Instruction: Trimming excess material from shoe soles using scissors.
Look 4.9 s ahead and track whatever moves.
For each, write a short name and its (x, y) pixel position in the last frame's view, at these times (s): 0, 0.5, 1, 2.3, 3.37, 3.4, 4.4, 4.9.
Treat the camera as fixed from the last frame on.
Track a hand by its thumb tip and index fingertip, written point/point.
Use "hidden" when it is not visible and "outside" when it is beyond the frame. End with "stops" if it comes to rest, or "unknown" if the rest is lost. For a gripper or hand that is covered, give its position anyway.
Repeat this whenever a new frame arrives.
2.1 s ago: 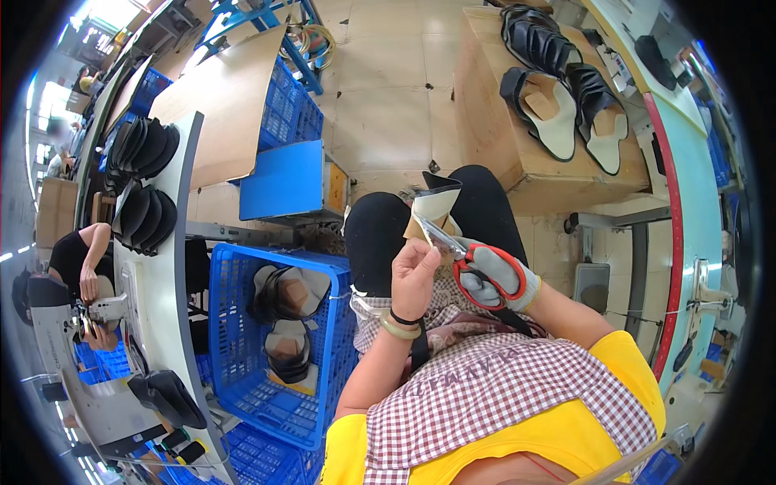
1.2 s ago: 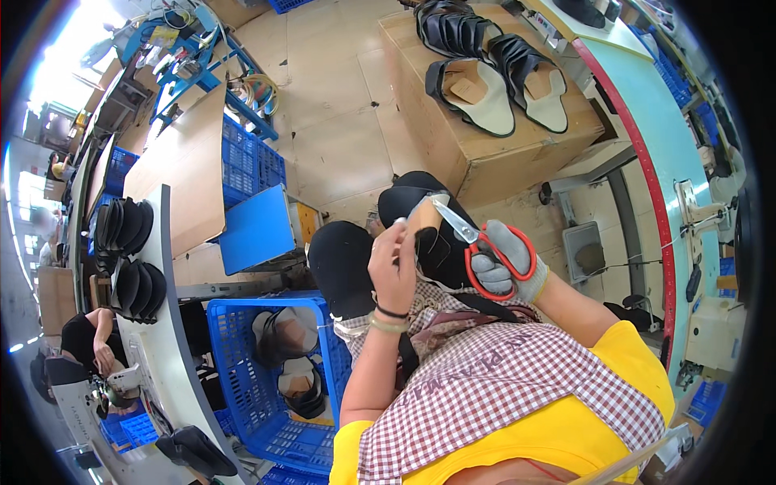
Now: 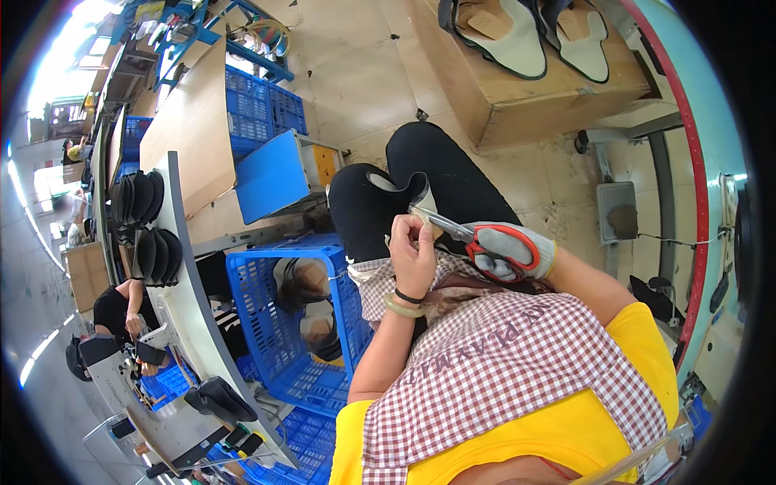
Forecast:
red-handled scissors: (475, 239) (473, 224) (505, 204) (564, 62) hidden hidden (546, 55) (537, 51)
black shoe upper with cream lining: (412, 198) (423, 203) (434, 200) (501, 33) (546, 19) (520, 12) (513, 36) (583, 45)
black shoe upper with cream lining: (307, 280) (307, 280) (307, 280) (307, 280) (317, 268) (312, 275) (280, 290) (325, 261)
left hand: (429, 225)/(424, 229) (411, 261)/(410, 255) (441, 233)/(440, 224) (371, 146)/(371, 139) (305, 280)/(305, 279) (301, 285)/(301, 284) (262, 316)/(260, 316) (282, 258)/(290, 260)
right hand: (481, 235)/(464, 241) (475, 230)/(465, 227) (506, 230)/(489, 206) (549, 54)/(566, 62) (543, 42)/(556, 38) (529, 43)/(543, 41) (549, 61)/(551, 46) (531, 52)/(539, 45)

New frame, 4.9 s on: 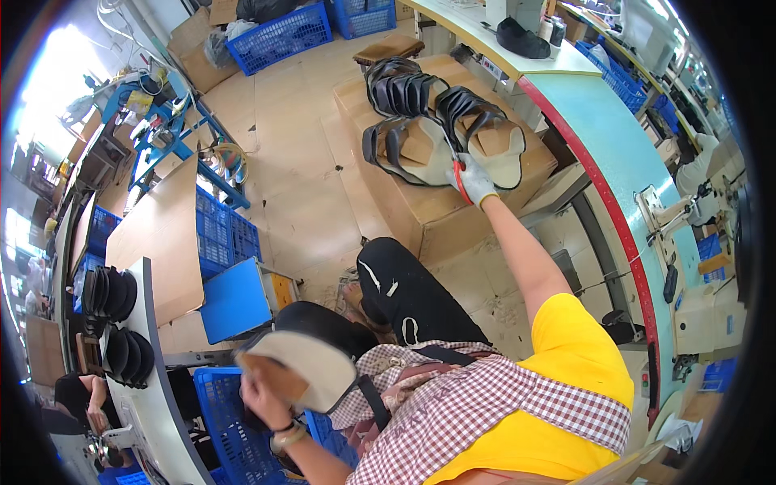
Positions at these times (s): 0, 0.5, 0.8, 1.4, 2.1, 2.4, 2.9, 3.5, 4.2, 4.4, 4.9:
red-handled scissors: (457, 167) (416, 236) (392, 259) (410, 228) (423, 217) (417, 241) (416, 308) (423, 315) (407, 317) (409, 319) (406, 325)
black shoe upper with cream lining: (297, 370) (353, 294) (347, 309) (374, 297) (359, 292) (350, 294) (340, 300) (338, 296) (339, 294) (340, 291) (350, 289)
left hand: (256, 370)/(263, 372) (304, 305)/(298, 296) (303, 313)/(300, 309) (328, 310)/(325, 309) (370, 323)/(372, 330) (372, 321)/(371, 321) (367, 310)/(359, 314) (366, 319)/(365, 314) (357, 316)/(354, 316) (359, 316)/(357, 316) (362, 319)/(367, 320)
right hand: (452, 169)/(458, 162) (410, 243)/(403, 233) (379, 274)/(373, 259) (399, 241)/(403, 225) (418, 210)/(408, 216) (415, 234)/(407, 242) (421, 319)/(409, 297) (434, 304)/(413, 305) (410, 306)/(395, 313) (411, 308)/(397, 318) (412, 312)/(396, 321)

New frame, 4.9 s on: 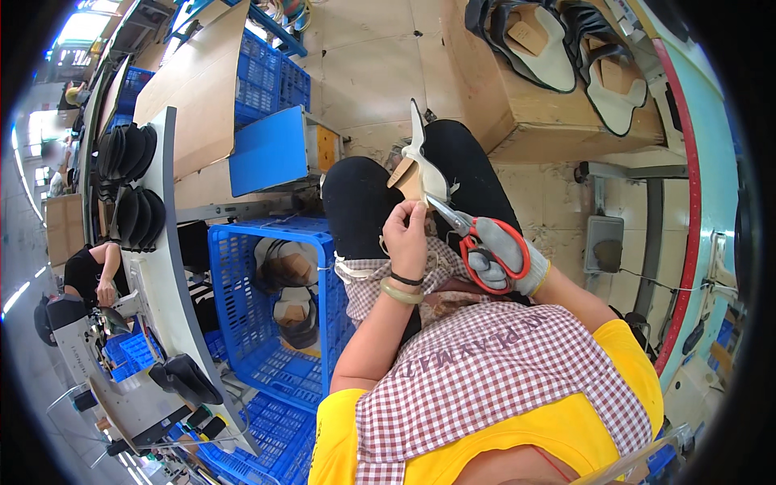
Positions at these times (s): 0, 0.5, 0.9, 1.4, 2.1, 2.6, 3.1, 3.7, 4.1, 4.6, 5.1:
red-handled scissors: (468, 232) (469, 242) (461, 234) (472, 241) (479, 234) (493, 217) (479, 210) (468, 191) (491, 230) (492, 226) (481, 222)
black shoe upper with cream lining: (417, 167) (425, 165) (428, 166) (435, 188) (434, 180) (441, 178) (439, 176) (430, 178) (459, 195) stops
left hand: (416, 204)/(421, 206) (440, 216)/(445, 218) (449, 230)/(452, 236) (442, 267)/(441, 269) (437, 203)/(433, 203) (451, 208)/(448, 209) (460, 214)/(456, 214) (464, 228)/(463, 224) (469, 265)/(470, 264) (465, 271)/(465, 266) (470, 273)/(467, 270)
right hand: (483, 221)/(457, 221) (482, 230)/(456, 229) (477, 223)/(456, 230) (479, 241)/(469, 225) (482, 235)/(477, 219) (499, 210)/(482, 217) (477, 209)/(474, 202) (460, 174)/(467, 192) (503, 224)/(490, 230) (504, 213)/(496, 231) (487, 213)/(484, 225)

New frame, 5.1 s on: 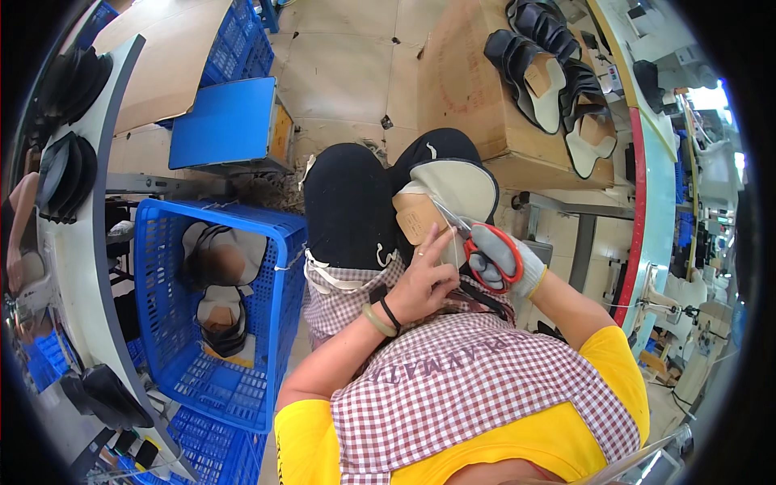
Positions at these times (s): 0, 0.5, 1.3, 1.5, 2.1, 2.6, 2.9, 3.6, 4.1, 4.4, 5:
red-handled scissors: (469, 236) (466, 240) (488, 202) (486, 199) (485, 209) (466, 209) (464, 203) (454, 200) (465, 195) (470, 187) (460, 167)
black shoe upper with cream lining: (446, 206) (451, 210) (444, 172) (445, 170) (437, 171) (438, 169) (440, 167) (438, 170) stops
left hand: (452, 284)/(451, 282) (430, 205)/(429, 198) (438, 157)/(433, 155) (431, 160)/(432, 154) (433, 164)/(424, 157) (421, 156)/(418, 158) (426, 159)/(423, 161) (414, 154)/(416, 170) (418, 157)/(420, 165) (426, 157)/(427, 166) (431, 170)/(430, 173)
right hand: (479, 229)/(468, 240) (466, 247)/(456, 233) (501, 192)/(486, 210) (497, 192)/(485, 213) (498, 211)/(477, 200) (477, 204)/(465, 221) (472, 200)/(461, 215) (458, 204)/(445, 196) (468, 194)/(455, 188) (475, 185)/(458, 185) (464, 152)/(469, 179)

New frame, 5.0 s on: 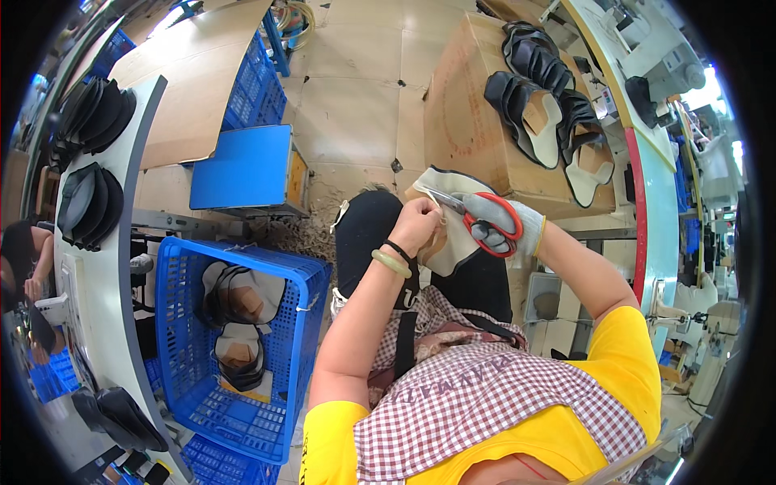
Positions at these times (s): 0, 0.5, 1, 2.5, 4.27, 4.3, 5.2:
red-handled scissors: (467, 211) (464, 208) (463, 212) (444, 254) (541, 224) (541, 223) (593, 207)
black shoe upper with cream lining: (449, 218) (456, 215) (445, 221) (438, 224) (554, 322) (576, 345) (575, 179)
left hand: (441, 214)/(440, 217) (411, 186)/(411, 191) (405, 189)/(402, 197) (411, 248)/(412, 255) (520, 303)/(520, 284) (538, 312)/(541, 292) (513, 175)/(508, 121)
right hand: (469, 197)/(475, 221) (463, 201)/(465, 221) (465, 202)/(462, 222) (461, 248)/(427, 241) (529, 243)/(511, 224) (537, 237)/(510, 224) (572, 199)/(588, 183)

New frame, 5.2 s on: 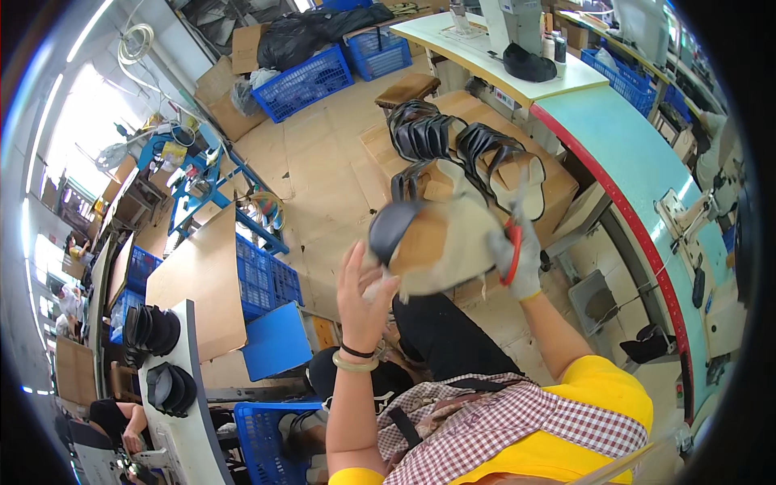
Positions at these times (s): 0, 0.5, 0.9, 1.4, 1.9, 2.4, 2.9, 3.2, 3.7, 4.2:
red-handled scissors: (515, 227) (503, 196) (527, 195) (534, 198) (379, 312) (378, 296) (421, 259) (436, 254) (437, 251) (449, 332)
black shoe upper with cream lining: (436, 246) (452, 188) (448, 195) stops
black shoe upper with cream lining: (309, 430) (309, 430) (309, 430) (320, 429) (288, 461) (332, 381) (383, 339) (415, 331) (380, 338) (369, 344)
left hand: (393, 280)/(366, 247) (299, 422)/(290, 418) (349, 465)/(345, 468) (327, 433)/(324, 434) (314, 478)/(300, 478) (321, 402)/(298, 387) (339, 354)/(356, 339) (371, 359)/(372, 353) (404, 358)/(409, 355) (397, 356)/(386, 352)
right hand: (487, 240)/(500, 210) (499, 194)/(502, 201) (529, 189)/(533, 187) (518, 172)/(517, 162) (373, 319)/(356, 301) (376, 317)/(364, 288) (412, 275)/(404, 258) (427, 269)/(423, 250) (421, 255)/(425, 251) (451, 341)/(440, 319)

